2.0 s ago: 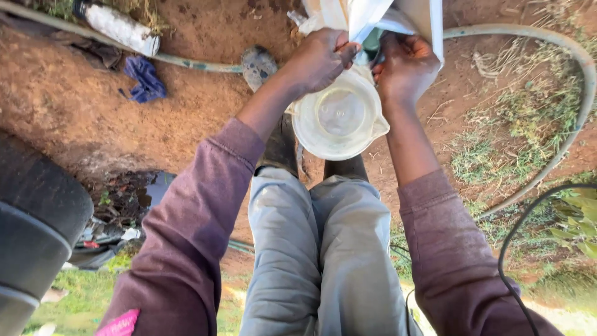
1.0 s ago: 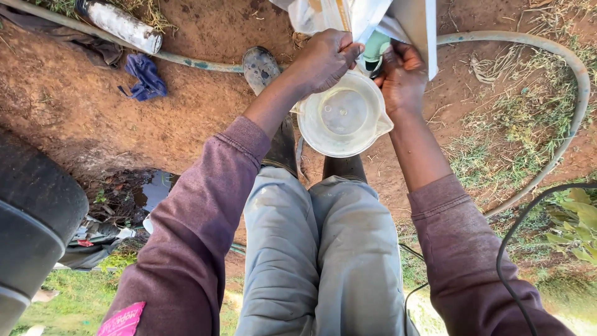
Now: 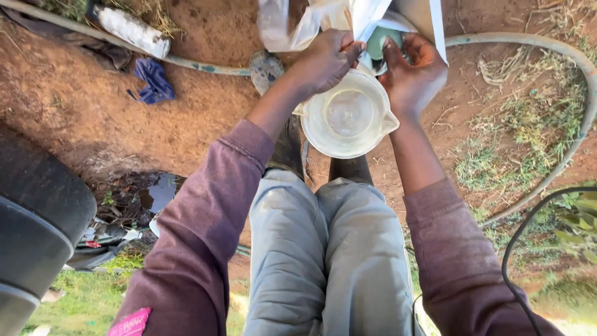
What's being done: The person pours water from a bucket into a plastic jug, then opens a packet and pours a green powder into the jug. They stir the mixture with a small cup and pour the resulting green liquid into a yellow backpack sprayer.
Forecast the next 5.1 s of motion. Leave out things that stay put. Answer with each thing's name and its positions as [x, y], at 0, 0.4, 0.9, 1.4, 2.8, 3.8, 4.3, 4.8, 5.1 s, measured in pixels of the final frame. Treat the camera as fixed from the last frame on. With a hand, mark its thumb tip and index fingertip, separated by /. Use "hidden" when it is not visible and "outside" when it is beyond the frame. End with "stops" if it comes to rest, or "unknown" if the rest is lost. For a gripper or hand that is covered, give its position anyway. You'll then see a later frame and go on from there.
clear plastic jug: [346, 114] [342, 112] [342, 109] [343, 113] [339, 102] [323, 48] [314, 60] [307, 44] [309, 42]
small measuring cup: [382, 43] [378, 42] [380, 41] [380, 45] [393, 43] outside outside outside [336, 7]
white powder box with inner packet: [381, 17] [376, 19] [378, 15] [378, 17] [374, 14] outside outside outside outside
left hand: [365, 43]/[351, 62] [362, 39]/[347, 58] [361, 38]/[346, 56] [362, 44]/[349, 62] [356, 29]/[343, 49] outside/[307, 5] outside outside outside/[277, 5]
right hand: [388, 41]/[400, 41] [385, 37]/[397, 35] [384, 36]/[394, 37] [388, 40]/[391, 42] [403, 47]/[409, 35] outside outside outside [343, 9]/outside

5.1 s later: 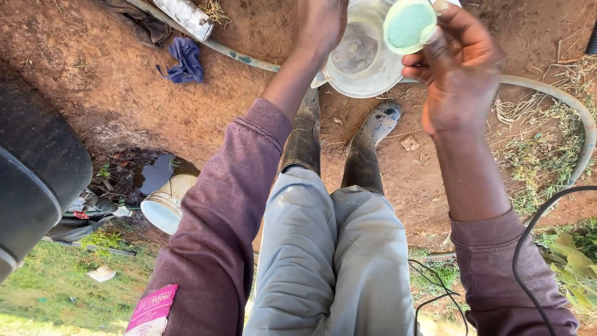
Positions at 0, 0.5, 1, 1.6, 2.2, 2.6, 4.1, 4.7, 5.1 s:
clear plastic jug: [359, 51] [365, 50] [358, 60] [336, 97] [266, 196] [234, 239] [178, 214] [193, 197] [196, 193]
small measuring cup: [410, 24] [357, 42] [354, 46] [347, 88] [281, 164] [236, 227] [162, 225] stops
left hand: outside/[337, 11] outside/[333, 22] outside/[338, 33] [303, 42]/[307, 78] [233, 178]/[248, 188] [217, 231]/[228, 236] [170, 211]/[176, 215] [189, 196]/[190, 200] [191, 193]/[192, 195]
right hand: [419, 28]/[431, 10] [361, 64]/[351, 56] [353, 69]/[354, 62] [336, 106]/[343, 77] [287, 175]/[272, 158] [239, 231]/[227, 219] [161, 229]/[160, 219] stops

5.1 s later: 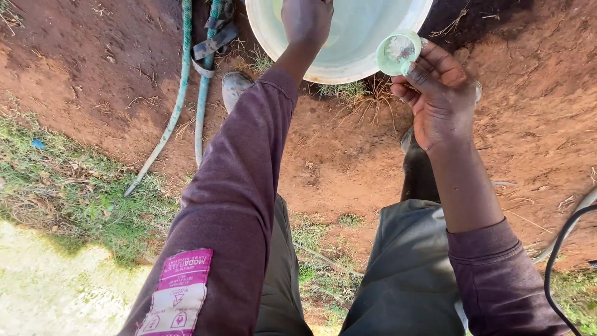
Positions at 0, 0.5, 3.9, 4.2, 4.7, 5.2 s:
clear plastic jug: [338, 17] [334, 20] [322, 27] [294, 36] [270, 53] [271, 62]
small measuring cup: [399, 53] [402, 56] [408, 13] [394, 10] [370, 7] [368, 19]
left hand: outside/[323, 5] outside/[310, 11] [301, 7]/[291, 14] [268, 22]/[255, 33] [245, 54]/[227, 68] [247, 64]/[228, 80]
right hand: [404, 67]/[412, 46] [408, 68]/[414, 47] [419, 22]/[421, 7] [405, 20]/[407, 6] outside [373, 9]/outside

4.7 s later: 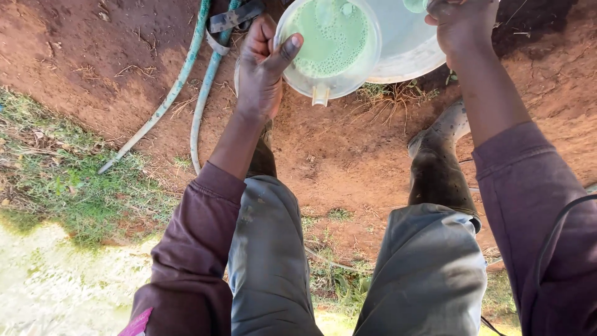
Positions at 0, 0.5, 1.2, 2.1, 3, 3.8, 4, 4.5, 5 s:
clear plastic jug: [328, 42] [327, 52] [344, 38] [408, 90] [336, 83] [333, 79] [359, 89] [469, 197] [575, 282]
small measuring cup: [416, 4] [419, 17] [425, 43] [451, 105] [414, 2] [424, 42] [437, 98] [521, 233] [590, 288]
left hand: [300, 39]/[274, 52] [299, 51]/[273, 66] [317, 41]/[292, 59] [372, 93]/[354, 110] [307, 93]/[287, 109] [301, 85]/[279, 106] [330, 93]/[307, 109] [447, 183]/[404, 195] [568, 271]/[518, 271]
right hand: outside [414, 6]/outside [436, 58]/[438, 31] [439, 127]/[474, 115] [414, 9]/[427, 5] [428, 61]/[429, 36] [450, 122]/[457, 88] [490, 240]/[552, 250] [564, 305]/outside

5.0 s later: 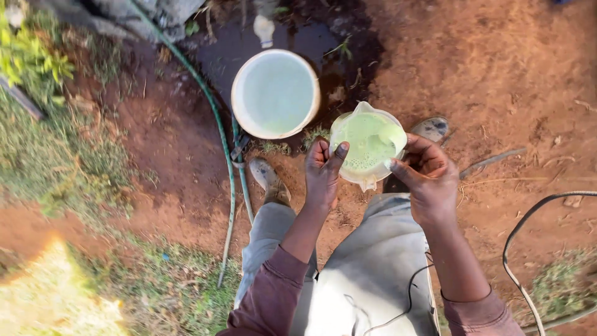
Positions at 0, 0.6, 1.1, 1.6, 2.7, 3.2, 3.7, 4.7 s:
clear plastic jug: [367, 145] [552, 147] outside outside outside outside outside outside
small measuring cup: [390, 144] [586, 152] outside outside hidden hidden hidden hidden
left hand: [346, 141]/[329, 157] [543, 130]/[509, 140] outside outside outside outside outside outside
right hand: [388, 162]/[403, 140] [591, 175]/outside outside outside unknown

